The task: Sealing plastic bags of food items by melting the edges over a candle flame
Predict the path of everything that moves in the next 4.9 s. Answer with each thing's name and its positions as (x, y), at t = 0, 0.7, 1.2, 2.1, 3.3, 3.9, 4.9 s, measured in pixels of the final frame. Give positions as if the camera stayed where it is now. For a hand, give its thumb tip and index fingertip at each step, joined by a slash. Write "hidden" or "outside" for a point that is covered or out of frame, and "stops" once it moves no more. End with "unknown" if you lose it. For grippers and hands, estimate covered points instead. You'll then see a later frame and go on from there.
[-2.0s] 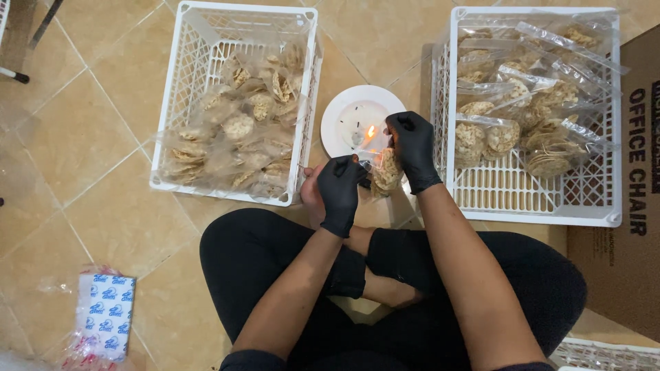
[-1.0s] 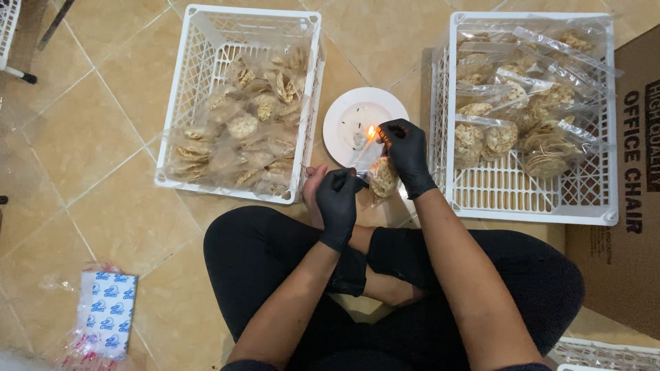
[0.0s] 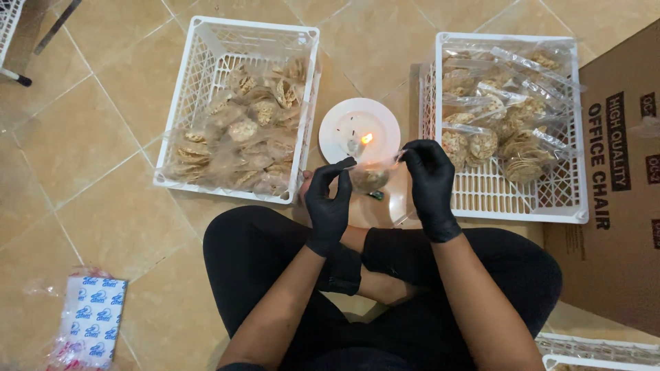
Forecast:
clear plastic bag of round crackers: (371, 177) (400, 188) (438, 197) (538, 164) (520, 158) (500, 152) (518, 149)
left hand: (347, 170)/(347, 165) (379, 176)/(385, 170) (423, 181)/(430, 174) (480, 143)/(487, 131) (498, 112)/(495, 106) (512, 115)/(524, 98) (516, 161)/(511, 135)
right hand: (406, 149)/(408, 147) (421, 197)/(437, 165) (449, 214)/(475, 157) (565, 163)/(566, 162) (540, 162)/(556, 159) (514, 151)/(516, 158) (518, 163)/(540, 158)

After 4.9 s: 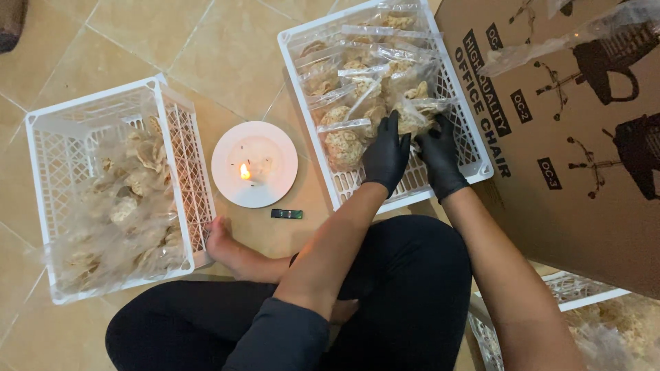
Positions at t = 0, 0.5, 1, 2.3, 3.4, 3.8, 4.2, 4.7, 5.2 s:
clear plastic bag of round crackers: (109, 165) (109, 165) (109, 165) (115, 161) (187, 277) (242, 278) (305, 236) (263, 240) (254, 250)
left hand: (407, 134)/(394, 109) (410, 134)/(409, 102) (293, 186)/(293, 187) (115, 166)/(109, 150) (169, 249)/(180, 242) (246, 279)/(250, 226) (266, 244)/(262, 211) (278, 254)/(274, 219) (237, 231)/(237, 225)
right hand: (416, 132)/(437, 117) (431, 133)/(452, 104) (379, 138)/(386, 150) (203, 223)/(212, 239) (198, 273)/(182, 271) (244, 272)/(239, 268) (270, 280)/(272, 276) (271, 220)/(274, 200) (267, 216)/(267, 211)

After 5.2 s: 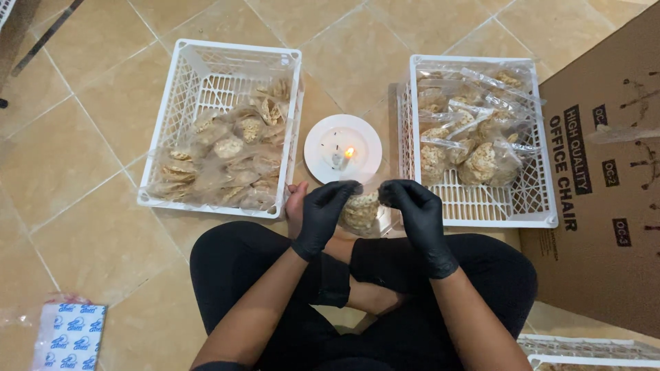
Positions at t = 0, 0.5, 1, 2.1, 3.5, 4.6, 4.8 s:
left hand: (351, 190)/(353, 186) (351, 185)/(348, 183) (346, 184)/(344, 177) (342, 199)/(348, 200) (347, 194)/(347, 187) (351, 204)/(348, 191) (349, 205)/(349, 194)

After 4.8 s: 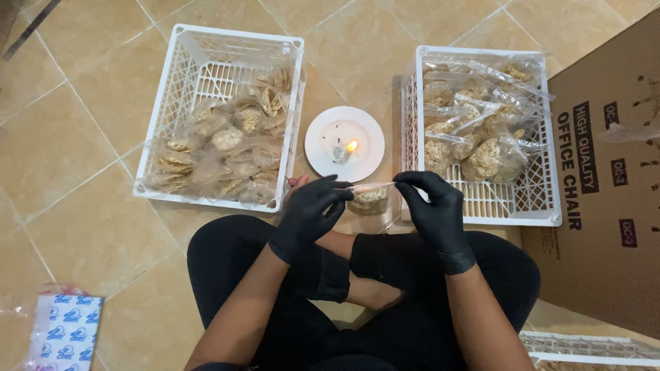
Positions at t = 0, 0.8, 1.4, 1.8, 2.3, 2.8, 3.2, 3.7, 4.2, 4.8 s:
clear plastic bag of round crackers: (369, 199) (380, 213) (382, 217) (372, 208) (363, 189) (365, 184) (364, 184) stops
left hand: (351, 200)/(350, 190) (371, 200)/(371, 200) (359, 204)/(359, 202) (348, 194)/(345, 193) (341, 183)/(338, 183) (339, 183)/(338, 184) (337, 182)/(333, 184) (339, 179)/(337, 182) (330, 181)/(327, 185) (340, 178)/(337, 182)
right hand: (397, 184)/(396, 179) (380, 197)/(381, 191) (391, 179)/(395, 177) (377, 173)/(378, 171) (361, 154)/(362, 154) (356, 149)/(358, 152) (356, 149)/(358, 152) (355, 145)/(358, 149) stops

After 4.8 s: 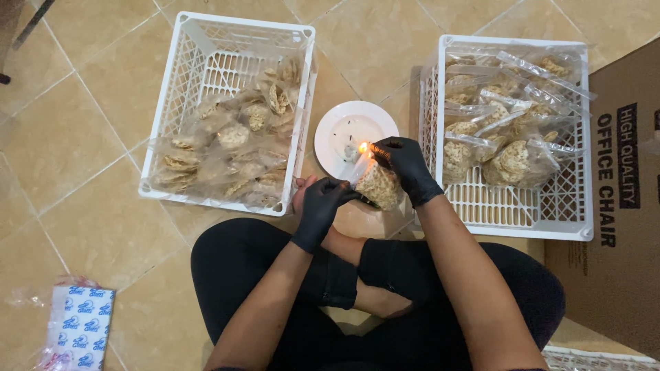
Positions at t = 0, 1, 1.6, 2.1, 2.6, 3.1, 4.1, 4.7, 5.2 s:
clear plastic bag of round crackers: (376, 183) (378, 180) (379, 178) (380, 177) (381, 175) (383, 173) (386, 170) (388, 167) (390, 166)
left hand: (352, 182)/(348, 185) (353, 175)/(350, 177) (355, 170)/(351, 175) (355, 169)/(352, 172) (358, 166)/(356, 171) (357, 163)/(355, 168) (365, 160)/(363, 163) stops
right hand: (370, 146)/(373, 148) (373, 141)/(378, 144) (373, 138)/(379, 142) (373, 138)/(379, 140) (375, 136)/(382, 137) (378, 134)/(384, 136) (386, 130)/(390, 134) (392, 128)/(393, 131) (398, 128)/(399, 132)

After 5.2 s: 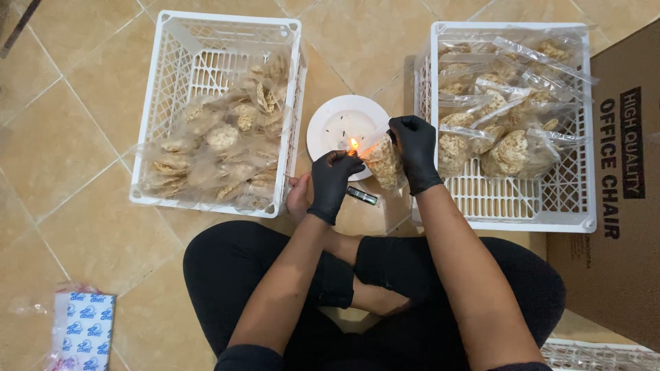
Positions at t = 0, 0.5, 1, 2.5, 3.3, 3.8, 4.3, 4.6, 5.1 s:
clear plastic bag of round crackers: (384, 162) (386, 160) (386, 163) (537, 157) (506, 154) (498, 152) (501, 153) (496, 148) (496, 148)
left hand: (357, 153)/(355, 155) (361, 152)/(358, 155) (361, 155)/(359, 160) (444, 205)/(449, 201) (497, 206)/(486, 185) (501, 211)/(488, 184) (499, 208)/(487, 188) (494, 201)/(487, 201) (331, 164)/(335, 158)
right hand: (391, 122)/(392, 127) (395, 121)/(398, 124) (397, 123)/(397, 126) (587, 145)/(586, 149) (537, 151)/(538, 155) (518, 157)/(524, 155) (528, 164)/(536, 157) (553, 164)/(554, 175) (459, 160)/(463, 175)

